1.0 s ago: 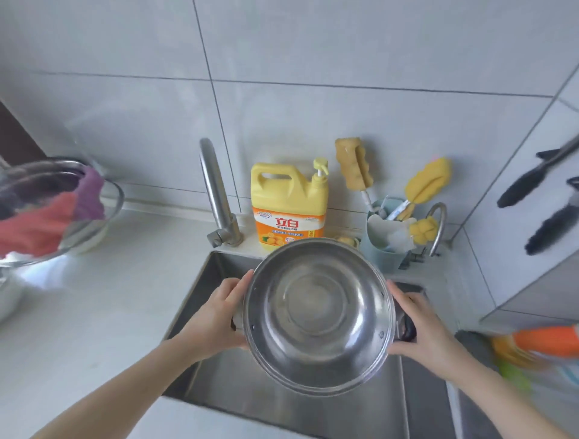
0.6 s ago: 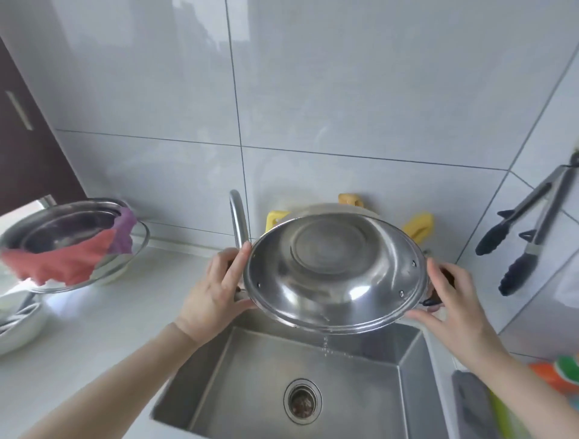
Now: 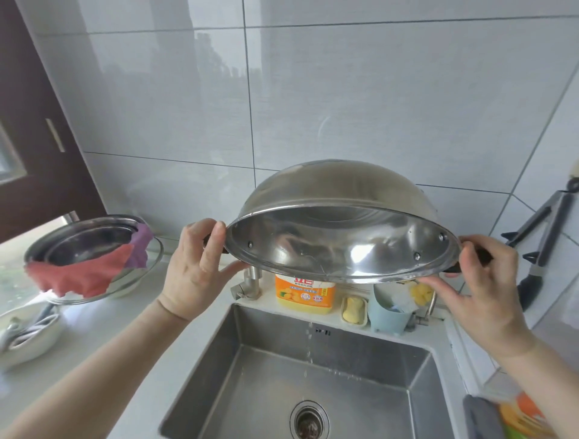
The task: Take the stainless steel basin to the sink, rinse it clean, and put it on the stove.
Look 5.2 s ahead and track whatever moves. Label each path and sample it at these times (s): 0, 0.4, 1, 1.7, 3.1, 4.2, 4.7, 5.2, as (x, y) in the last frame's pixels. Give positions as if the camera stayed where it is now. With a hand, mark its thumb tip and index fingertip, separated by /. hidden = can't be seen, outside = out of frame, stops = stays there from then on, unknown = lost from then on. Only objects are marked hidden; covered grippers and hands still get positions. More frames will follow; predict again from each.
stainless steel basin with black handles: (342, 226) (342, 223) (353, 337) (355, 355) hidden hidden hidden hidden
left hand: (248, 252)/(217, 209) (255, 255)/(225, 195) (282, 351)/(301, 280) (281, 357)/(308, 289) unknown
right hand: (427, 268)/(471, 230) (425, 268)/(453, 215) (434, 351)/(403, 289) (445, 385)/(419, 314) unknown

